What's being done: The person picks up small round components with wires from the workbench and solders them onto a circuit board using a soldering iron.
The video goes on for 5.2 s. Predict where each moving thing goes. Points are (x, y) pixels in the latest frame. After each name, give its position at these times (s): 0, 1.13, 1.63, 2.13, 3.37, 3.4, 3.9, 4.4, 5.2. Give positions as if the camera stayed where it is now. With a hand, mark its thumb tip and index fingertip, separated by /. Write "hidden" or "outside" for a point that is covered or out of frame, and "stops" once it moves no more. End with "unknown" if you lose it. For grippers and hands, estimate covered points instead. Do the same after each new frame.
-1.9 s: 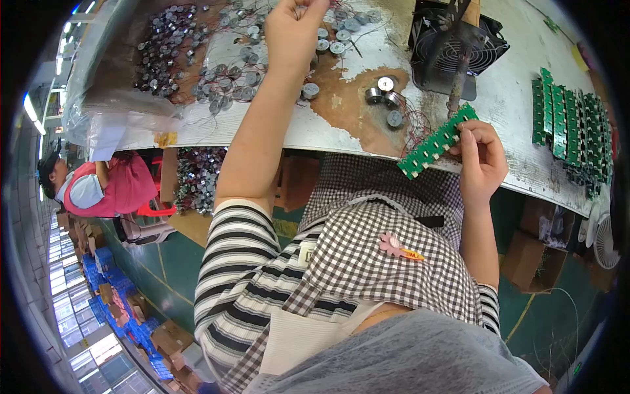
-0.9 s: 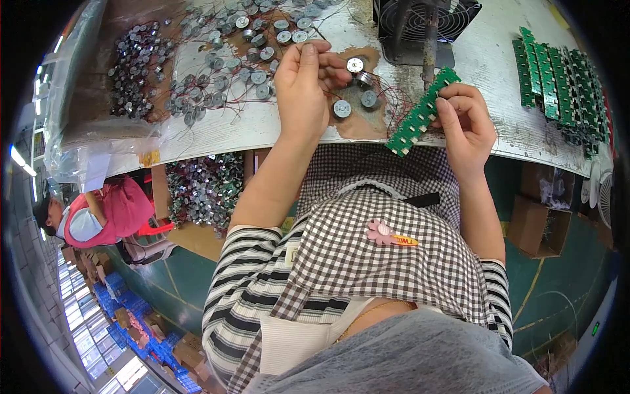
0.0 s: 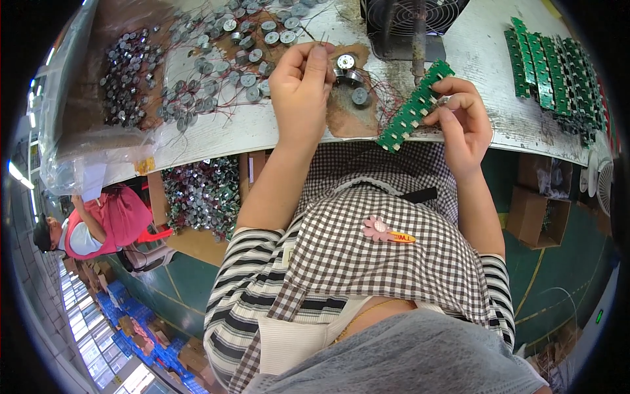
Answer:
green circuit board strip: (415, 106) (415, 105) (412, 113) (414, 113) (408, 121) stops
thin silver solder wire: (440, 102) (420, 98) (418, 106) (420, 98) hidden hidden (433, 92) stops
left hand: (323, 49)/(333, 50) (407, 84)/(402, 91) (402, 95)/(399, 98) (405, 95)/(399, 99) (258, 8)/outside (270, 20)/outside (316, 45)/(323, 46) (303, 37)/(302, 40) (241, 40)/(238, 35)
right hand: (441, 108)/(446, 109) (427, 105)/(433, 104) (423, 113)/(430, 111) (424, 105)/(433, 104) (442, 95)/(445, 98) (442, 97)/(446, 100) (436, 98)/(441, 98) stops

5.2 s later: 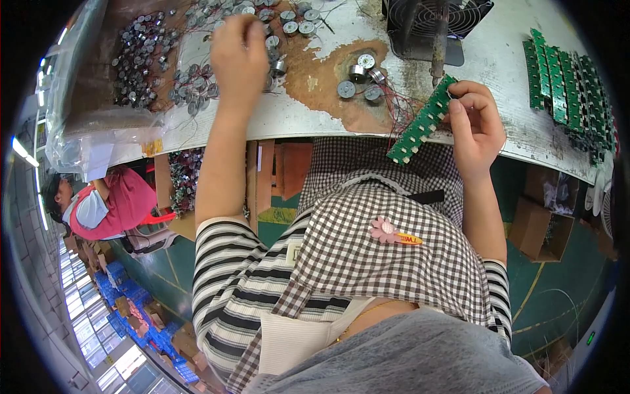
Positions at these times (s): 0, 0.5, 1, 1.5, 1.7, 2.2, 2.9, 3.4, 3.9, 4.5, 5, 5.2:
green circuit board strip: (423, 119) (419, 121) (416, 122) (426, 115) (422, 122) (420, 123) (423, 119) (418, 124) (416, 125) (420, 119) (410, 125) (414, 125)
thin silver solder wire: (451, 96) (451, 102) (437, 105) (440, 95) (436, 104) (435, 106) (438, 96) (437, 103) (442, 106) (438, 96) (447, 101) (446, 99)
left hand: (259, 27)/(257, 22) (371, 90)/(373, 93) (418, 97)/(413, 97) (425, 88)/(420, 90) (421, 97)/(416, 99) (419, 96)/(414, 99) (425, 96)/(418, 96) (407, 83)/(414, 84) (418, 94)/(413, 92) (423, 91)/(420, 89) (393, 65)/(390, 54) (304, 2)/outside
right hand: (453, 102)/(457, 101) (453, 106)/(459, 105) (441, 113)/(447, 111) (445, 104)/(451, 103) (442, 112)/(447, 111) (440, 112)/(445, 110) (445, 105)/(448, 102) (443, 110)/(445, 107) (445, 113)/(450, 111) (445, 105)/(449, 104) stops

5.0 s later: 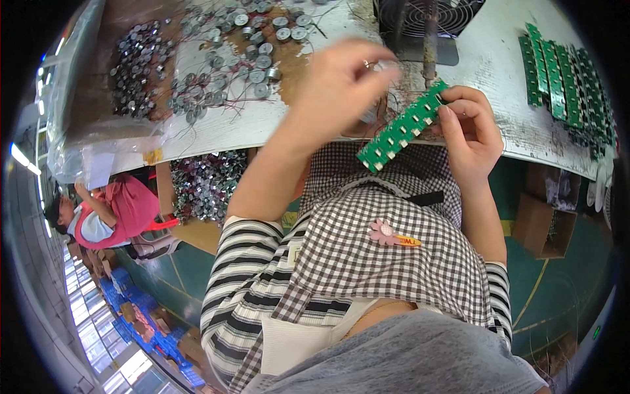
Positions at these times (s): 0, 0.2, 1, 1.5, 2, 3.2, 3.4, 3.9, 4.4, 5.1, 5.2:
green circuit board strip: (405, 127) (409, 127) (404, 125) (403, 129) (402, 130) (403, 135) (411, 133) (356, 116) (357, 111) (353, 97) (352, 94)
thin silver solder wire: (441, 101) (440, 99) (426, 103) (431, 106) (427, 105) (430, 105) (444, 98) (401, 158) (356, 147) (354, 123) (355, 115)
left hand: (384, 67)/(380, 57) (292, 9)/(285, 3) (380, 92)/(380, 93) (411, 96)/(411, 99) (412, 95)/(410, 101) (400, 91)/(395, 75) (370, 126)/(388, 113) (301, 79)/(314, 72) (338, 88)/(357, 89) (337, 86)/(352, 88) (335, 87)/(352, 90)
right hand: (441, 110)/(444, 109) (443, 106)/(446, 105) (431, 109)/(435, 108) (435, 115)/(440, 113) (431, 113)/(437, 110) (432, 113)/(439, 112) (444, 103)/(448, 102) (402, 138)/(406, 127) (360, 123)/(366, 119) (354, 102)/(370, 105) (357, 96)/(373, 98)

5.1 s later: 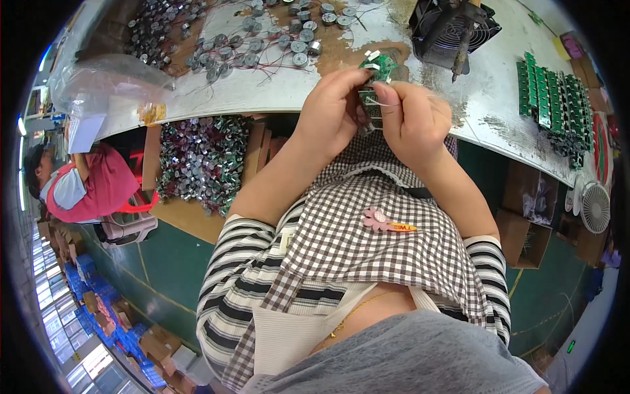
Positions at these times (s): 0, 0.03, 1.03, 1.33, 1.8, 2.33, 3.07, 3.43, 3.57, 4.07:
green circuit board strip: (374, 81) (374, 78) (371, 66) (364, 76) (185, 144) hidden hidden hidden hidden hidden
thin silver solder wire: (374, 101) (375, 96) hidden hidden hidden hidden hidden hidden hidden (448, 192)
left hand: (360, 70)/(372, 76) (359, 71)/(371, 77) (363, 73)/(378, 73) (361, 75)/(375, 81) (191, 148)/(198, 147) (249, 114)/(248, 111) (419, 140)/(418, 143) (424, 146)/(424, 143) (435, 155)/(443, 125) (448, 190)/(446, 185)
right hand: (378, 83)/(390, 89) (380, 78)/(393, 84) (404, 80)/(390, 83) (386, 92)/(385, 92) (374, 112)/(362, 97) (384, 125)/(369, 99) (547, 130)/(553, 132) (554, 130)/(559, 130) (505, 146)/(508, 142) (453, 197)/(442, 201)

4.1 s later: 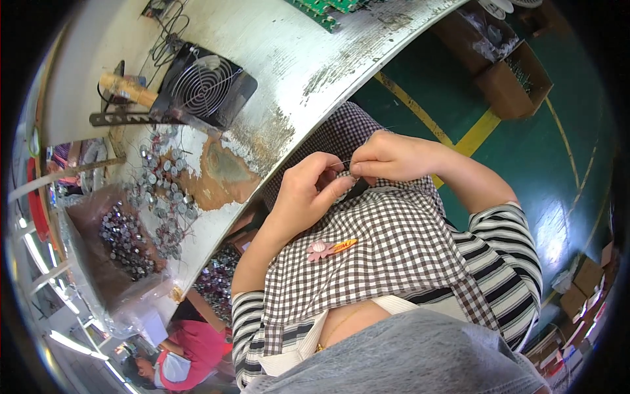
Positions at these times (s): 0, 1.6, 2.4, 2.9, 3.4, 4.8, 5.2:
thin silver solder wire: (348, 172) hidden (375, 146) (298, 202) hidden (280, 169) (279, 151)
left hand: (342, 174)/(339, 171) (392, 154)/(390, 155) (276, 223)/(281, 223) (290, 204)/(289, 198) (249, 200)/(249, 199) (281, 190)/(271, 172) (209, 179)/(204, 180)
right hand: (355, 171)/(359, 178) (464, 156)/(462, 155) (471, 74)/(461, 71) (292, 206)/(287, 196) unknown

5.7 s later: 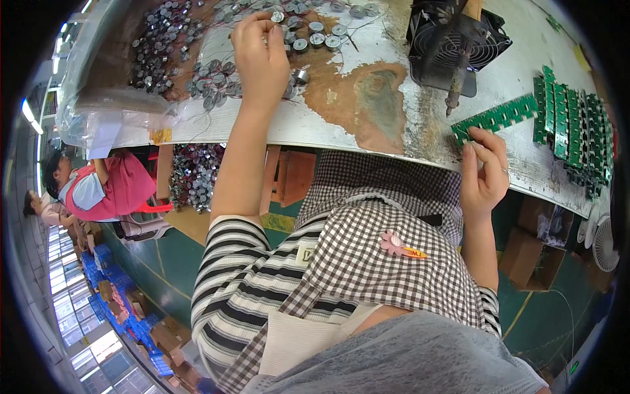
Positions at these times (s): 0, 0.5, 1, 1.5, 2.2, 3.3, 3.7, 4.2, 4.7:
green circuit board strip: (495, 118) (485, 112) (480, 108) (485, 106) (485, 111) (469, 122) (469, 123) (471, 119) (472, 117)
round silver component with wires: (277, 17) (393, 170) (391, 168) (389, 166) (392, 167) (404, 101) (407, 76) stops
thin silver solder wire: (468, 143) (455, 137) (458, 138) (459, 139) (459, 144) (471, 135) (471, 134) (464, 141) (454, 140)
left hand: (283, 33)/(281, 29) (400, 144)/(403, 145) (433, 131)/(427, 127) (441, 122)/(438, 117) (440, 124)/(436, 120) (434, 133)/(431, 127) (296, 19)/(290, 13) (375, 88)/(376, 89) (429, 130)/(426, 125)
right hand: (470, 145)/(473, 148) (453, 144)/(462, 145) (459, 146)/(466, 150) (457, 144)/(467, 148) (456, 149)/(466, 154) (478, 142)/(475, 144) (475, 137)/(471, 141) (465, 148)/(467, 150) (456, 147)/(462, 148)

